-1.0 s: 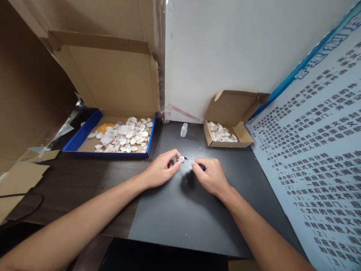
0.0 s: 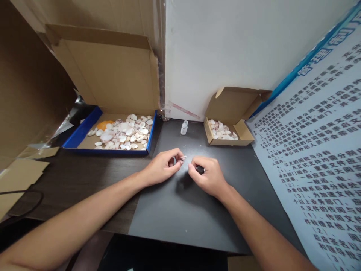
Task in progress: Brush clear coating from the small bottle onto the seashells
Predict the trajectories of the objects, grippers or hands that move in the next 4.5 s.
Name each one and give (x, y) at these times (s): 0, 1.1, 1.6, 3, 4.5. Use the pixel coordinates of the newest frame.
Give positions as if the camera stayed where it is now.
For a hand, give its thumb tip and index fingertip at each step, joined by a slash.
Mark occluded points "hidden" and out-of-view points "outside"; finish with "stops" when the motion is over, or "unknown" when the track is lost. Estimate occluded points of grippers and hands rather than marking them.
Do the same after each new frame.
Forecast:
left hand: (182, 163)/(181, 163) (183, 163)/(181, 164) (183, 162)/(181, 163) (183, 163)/(181, 164) (183, 155)/(179, 157)
right hand: (190, 165)/(198, 174) (191, 162)/(198, 171) (191, 161)/(194, 167) (192, 161)/(195, 166) (188, 160)/(188, 163)

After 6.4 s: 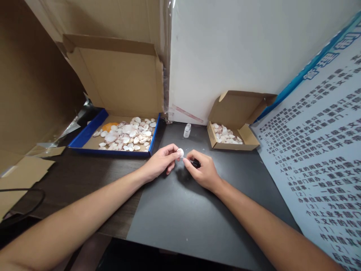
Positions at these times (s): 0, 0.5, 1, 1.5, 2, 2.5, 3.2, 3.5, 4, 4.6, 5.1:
black-capped applicator brush: (192, 162) (192, 154) (193, 153) (191, 157) (193, 152) (191, 158) (192, 154) (191, 156) (192, 155) (193, 151) (190, 156)
left hand: (183, 153)/(178, 157) (179, 150)/(176, 154) (178, 149)/(176, 152) (179, 149)/(176, 151) (179, 149)/(173, 151) (179, 147)/(175, 151) (178, 148)/(175, 150) stops
right hand: (185, 160)/(188, 165) (190, 154)/(190, 155) (192, 154)/(191, 154) (188, 156)/(188, 157) (189, 155)/(189, 157) (188, 157)/(187, 159) (189, 155)/(189, 157) (189, 157)/(188, 159) (189, 156)/(188, 158) (191, 154)/(190, 156) (191, 159)/(186, 157)

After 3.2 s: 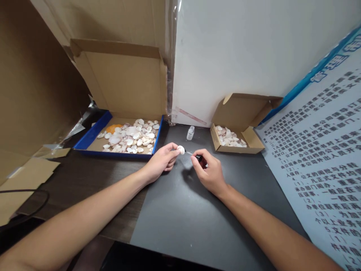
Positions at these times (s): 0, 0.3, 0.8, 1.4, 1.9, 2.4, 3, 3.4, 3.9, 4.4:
black-capped applicator brush: (196, 157) (195, 159) (196, 158) (197, 154) (194, 159) (194, 157) (196, 158) (197, 163) (196, 168) (195, 167)
right hand: (193, 158)/(193, 160) (192, 160)/(191, 162) (192, 159)/(192, 161) (195, 157)/(194, 159) (195, 162)/(190, 160) (194, 162)/(190, 161) (196, 163)/(192, 162) (194, 167)/(193, 169) (195, 170)/(193, 172) (194, 167)/(193, 173)

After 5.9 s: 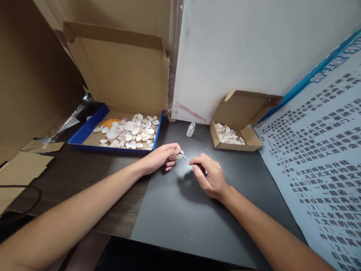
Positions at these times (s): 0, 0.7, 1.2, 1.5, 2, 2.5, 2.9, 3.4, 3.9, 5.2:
black-capped applicator brush: (195, 163) (195, 164) (193, 159) (201, 161) (202, 164) (202, 164) (204, 164) (201, 161) (201, 157) (200, 158)
pink-speckled seashell: hidden hidden hidden hidden hidden hidden hidden (238, 131) (196, 142) (186, 150)
right hand: (194, 166)/(190, 168) (193, 166)/(191, 169) (193, 162)/(190, 163) (194, 159)/(192, 160) (192, 163)/(197, 168) (193, 163)/(201, 169) (194, 163)/(201, 168) (194, 161)/(196, 164) (197, 158)/(194, 156) (199, 166)/(197, 158)

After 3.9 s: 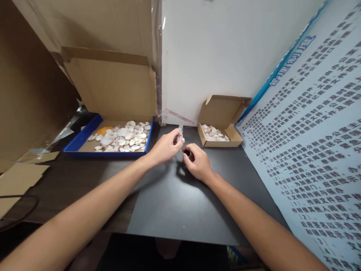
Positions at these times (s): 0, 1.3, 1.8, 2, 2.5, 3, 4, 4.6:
black-capped applicator brush: (188, 154) (187, 154) (183, 148) (184, 145) (185, 149) (184, 154) (180, 155) (178, 158)
pink-speckled seashell: (182, 140) (175, 148) (173, 144) stops
left hand: (184, 141)/(181, 141) (180, 151)/(175, 150) (178, 147)/(174, 146) (179, 146)/(174, 145) (179, 148)/(175, 146) (179, 148)/(177, 147) (179, 149)/(177, 150) (178, 149)/(174, 148)
right hand: (184, 155)/(182, 153) (186, 161)/(185, 155) (185, 151)/(181, 150) (184, 148)/(181, 145) (182, 149)/(179, 149) (179, 158)/(177, 156) (175, 157)/(176, 158) (174, 160)/(176, 162)

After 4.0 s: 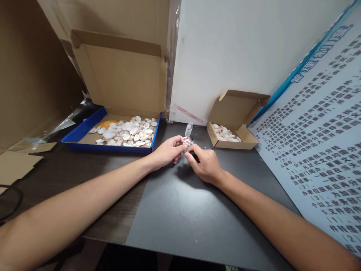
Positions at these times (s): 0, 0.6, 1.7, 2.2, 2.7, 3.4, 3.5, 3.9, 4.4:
right hand: (186, 155)/(186, 157) (186, 158)/(186, 161) (192, 160)/(189, 160) (189, 161)/(188, 163) (189, 162)/(187, 164) (189, 158)/(188, 163) (188, 160)/(187, 165) (188, 160)/(189, 164) (190, 158)/(191, 164)

